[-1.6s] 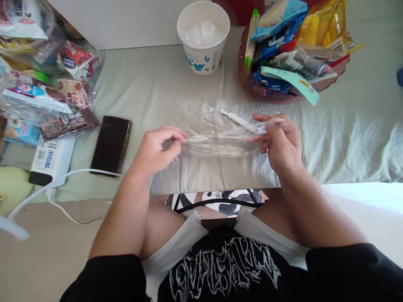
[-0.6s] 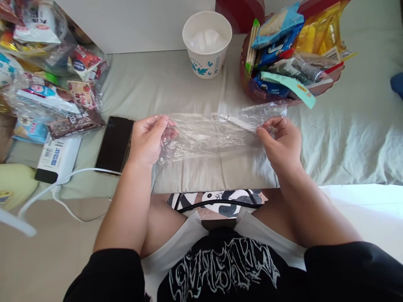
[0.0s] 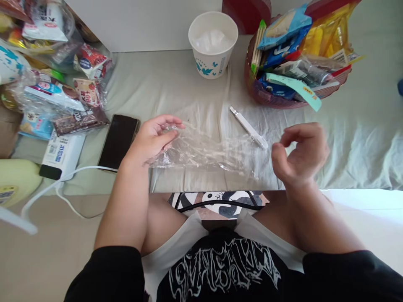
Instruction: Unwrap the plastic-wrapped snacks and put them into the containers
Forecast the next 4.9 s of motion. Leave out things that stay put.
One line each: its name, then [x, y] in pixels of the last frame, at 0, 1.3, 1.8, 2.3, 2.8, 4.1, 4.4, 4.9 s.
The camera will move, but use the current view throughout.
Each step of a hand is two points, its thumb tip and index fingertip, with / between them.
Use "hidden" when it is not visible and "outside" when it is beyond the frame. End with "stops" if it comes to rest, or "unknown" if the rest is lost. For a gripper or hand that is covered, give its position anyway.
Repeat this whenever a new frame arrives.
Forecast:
clear plastic wrap: [208, 149] [202, 166] [227, 168] [227, 167] [224, 159] [220, 137] [218, 152] [220, 150]
left hand: [181, 134]/[181, 124] [195, 135]/[201, 115] [226, 154]/[225, 137] [214, 138]/[215, 133] [197, 126]/[204, 136] [197, 143]/[200, 147] [206, 147]/[204, 139] [211, 144]/[211, 144]
right hand: [271, 142]/[277, 136] [219, 174]/[223, 175] [231, 144]/[242, 144] [236, 141]/[239, 140] [253, 127]/[241, 122] [230, 152]/[228, 138] [232, 152]/[233, 152] [231, 158]/[227, 151]

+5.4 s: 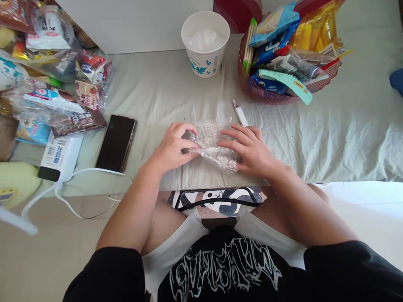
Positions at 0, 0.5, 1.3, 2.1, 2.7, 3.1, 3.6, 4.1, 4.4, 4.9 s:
clear plastic wrap: [213, 144] [216, 142] [214, 139] [215, 146] [220, 142] [199, 23] [200, 35] [201, 42] stops
left hand: [198, 151]/[200, 153] [198, 141]/[197, 142] [198, 141]/[201, 138] [220, 150]/[218, 146] [214, 148]/[212, 133] [190, 127]/[189, 120] [189, 126]/[193, 129] [185, 127]/[188, 129] [181, 134]/[181, 128] [193, 134]/[194, 134]
right hand: [226, 158]/[217, 147] [235, 142]/[232, 123] [223, 150]/[222, 140] [219, 151]/[223, 145] [221, 147]/[229, 131] [210, 54]/[214, 43] unknown

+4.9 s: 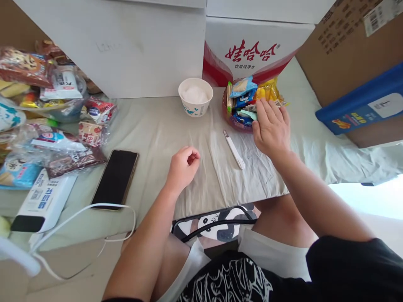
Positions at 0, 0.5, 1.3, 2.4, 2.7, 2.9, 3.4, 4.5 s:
white utility knife: [234, 150] [234, 150] hidden [234, 147] [243, 141] [234, 146] [233, 147] [224, 151]
clear plastic wrap: [91, 134] [91, 134] [89, 135] [204, 144] [202, 149] [206, 160] [207, 155] [208, 148]
red and cream snack packet: hidden hidden hidden [205, 145] [203, 149] [207, 161] [205, 156] [206, 144]
red and cream snack packet: hidden hidden hidden [206, 145] [204, 149] [208, 161] [206, 157] [206, 144]
left hand: [196, 162]/[198, 161] [195, 162]/[199, 162] [173, 175]/[160, 183] [209, 150]/[194, 136] [202, 150]/[193, 143] [196, 151]/[202, 150] [203, 151]/[197, 147] [212, 152]/[200, 139]
right hand: [252, 122]/[254, 101] [217, 138]/[206, 107] [84, 137]/[79, 136] [238, 154]/[236, 145] [240, 153]/[238, 150] [230, 156]/[232, 152] [224, 156]/[225, 152] [225, 160]/[223, 154]

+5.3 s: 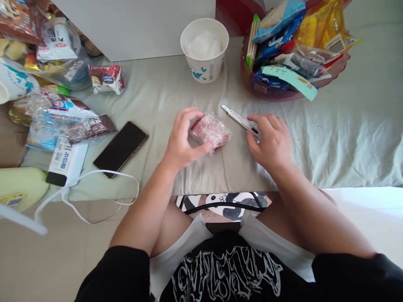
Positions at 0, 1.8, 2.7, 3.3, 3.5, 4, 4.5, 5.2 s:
clear plastic wrap: [211, 133] [210, 132] [218, 151] [210, 160] [203, 161] [221, 157] [225, 143] [217, 150]
red and cream snack packet: [210, 133] [211, 127] [209, 134] [211, 137] [210, 145] [237, 140] [261, 113] [289, 112]
red and cream snack packet: [211, 134] [219, 132] [221, 138] [216, 136] [219, 139] [236, 143] [258, 117] [274, 124]
left hand: [216, 145]/[205, 120] [191, 133]/[183, 125] [195, 156]/[192, 167] [203, 148]/[202, 133] [207, 137]/[203, 140] [216, 139]/[211, 144] [199, 132]/[196, 137] [196, 128]/[189, 138]
right hand: [249, 132]/[245, 120] [233, 145]/[234, 118] unknown

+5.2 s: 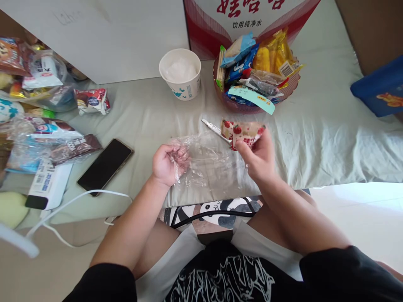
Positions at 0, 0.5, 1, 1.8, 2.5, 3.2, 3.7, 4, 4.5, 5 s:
red and cream snack packet: [242, 132] [321, 74] [297, 71] [300, 76] stops
red and cream snack packet: [244, 137] [319, 81] [304, 76] [327, 59] [297, 70] [311, 75] [327, 73] [328, 71] [321, 70] [330, 63]
right hand: [234, 142]/[237, 128] [314, 85]/[328, 68] [289, 87]/[305, 65] [351, 69]/[350, 54] [311, 88]/[299, 85] [304, 86]/[333, 60] [318, 80]/[329, 73] [319, 75]/[325, 68] [328, 69]/[314, 79] unknown

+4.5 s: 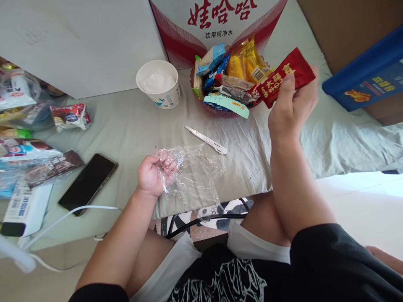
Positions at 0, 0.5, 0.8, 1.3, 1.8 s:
red and cream snack packet: [285, 78] [294, 70] [299, 65] [268, 82] [266, 85]

